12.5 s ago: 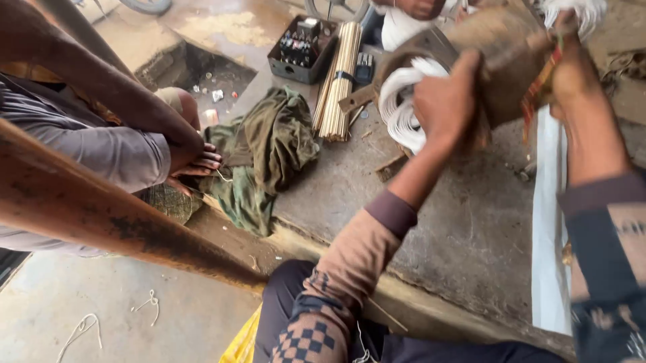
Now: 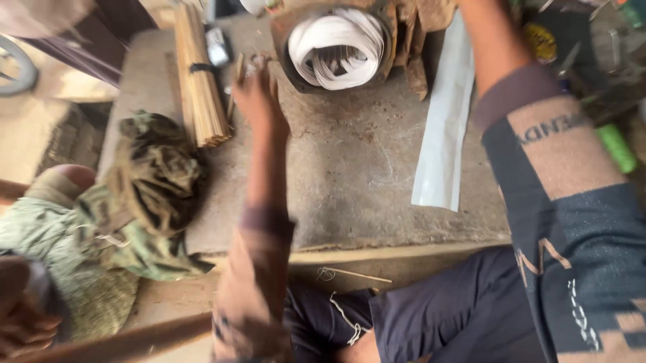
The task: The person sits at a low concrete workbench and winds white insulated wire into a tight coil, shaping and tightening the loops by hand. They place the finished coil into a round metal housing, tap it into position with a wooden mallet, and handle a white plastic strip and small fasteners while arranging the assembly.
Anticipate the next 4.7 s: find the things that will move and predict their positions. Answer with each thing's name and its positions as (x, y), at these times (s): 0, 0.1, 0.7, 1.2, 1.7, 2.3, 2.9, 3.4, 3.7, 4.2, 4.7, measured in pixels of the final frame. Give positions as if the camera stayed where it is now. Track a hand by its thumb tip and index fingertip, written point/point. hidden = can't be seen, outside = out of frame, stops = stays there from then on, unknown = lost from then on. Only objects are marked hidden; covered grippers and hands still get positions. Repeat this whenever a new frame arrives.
long white plastic strip: (446, 116) (446, 116) (446, 116) (415, 206) (416, 230) (370, 245) (356, 263) (335, 251) (333, 225) (305, 229) (313, 226)
left hand: (263, 68)/(246, 54) (272, 143)/(266, 135) (351, 322)/(357, 310) (435, 318)/(424, 290) (406, 346)/(421, 312) outside (365, 318)/(375, 349) (318, 183)/(310, 175) (324, 185)/(313, 172) (320, 196)/(311, 180) (325, 198)/(314, 183)

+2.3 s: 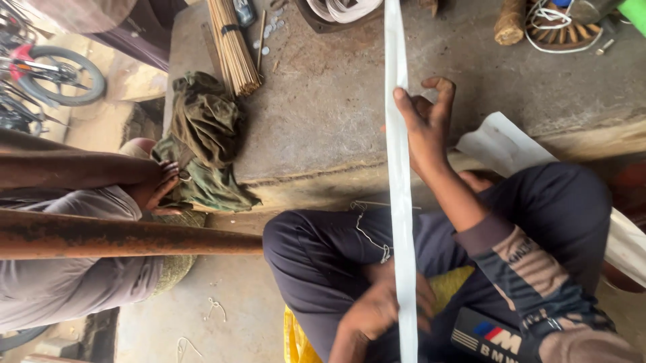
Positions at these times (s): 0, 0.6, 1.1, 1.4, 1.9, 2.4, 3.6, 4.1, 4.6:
long white plastic strip: (401, 182) (390, 197) (372, 194) (369, 173) (344, 178) (352, 175) hidden hidden hidden
left hand: (398, 308)/(417, 291) (397, 238)/(408, 266) (344, 121)/(336, 116) (350, 123)/(338, 112) (347, 133)/(336, 118) (351, 133)/(339, 120) (363, 132)/(347, 120) (367, 132)/(352, 118) (365, 126)/(351, 117)
right hand: (399, 100)/(420, 90) (396, 113)/(396, 87) (371, 102)/(371, 63) (322, 22)/(323, 24) (305, 20)/(312, 22) (302, 12)/(310, 13) unknown

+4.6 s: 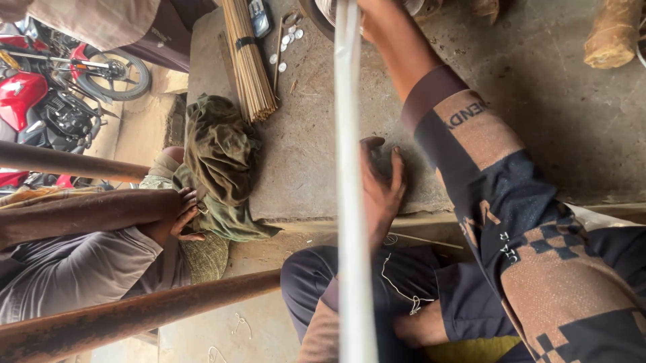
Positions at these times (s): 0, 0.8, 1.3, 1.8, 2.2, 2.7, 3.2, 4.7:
long white plastic strip: hidden (413, 162) (399, 159) (429, 189) (468, 228) (431, 252) (385, 275) (385, 275)
wooden-handled mallet with green band: (614, 32) (614, 32) (614, 32) (614, 32) (614, 32) (614, 32) (523, 148) (364, 98)
left hand: (396, 152)/(379, 141) (392, 154)/(375, 143) (395, 155)/(377, 140) (390, 150)/(378, 133) (392, 130)/(375, 122) (403, 128)/(372, 119) (443, 203)/(443, 188) (404, 107)/(404, 108)

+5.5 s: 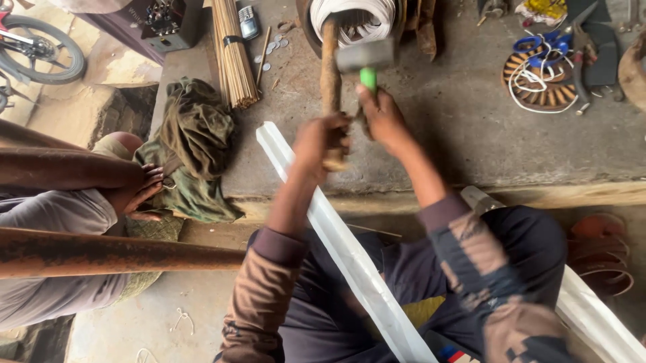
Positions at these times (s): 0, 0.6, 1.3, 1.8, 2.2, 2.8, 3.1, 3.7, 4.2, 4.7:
wooden-handled mallet with green band: (331, 81) (335, 84) (327, 94) (346, 114) (322, 105) (322, 107) (309, 119) (341, 97) (340, 100) (352, 96)
hammer with green handle: (367, 73) (434, 66) (590, 49) (457, 107) (485, 12) (431, 46) (409, 60) (413, 35) (417, 11) (417, 28)
left hand: (345, 119)/(348, 119) (357, 124)/(358, 124) (349, 133)/(351, 131) (386, 155)/(388, 152) (363, 139)/(365, 136) (384, 137)/(387, 137) (386, 150)/(388, 147) (443, 121)/(442, 122) (458, 128)/(462, 134) (474, 128)/(475, 129)
right hand: (461, 66)/(445, 70) outside/(633, 29) (604, 28)/(555, 49) (477, 102)/(467, 130) (463, 23)/(454, 43) outside (435, 75)/(436, 97) (502, 39)/(520, 45) (451, 32)/(475, 35) (450, 38)/(477, 41)

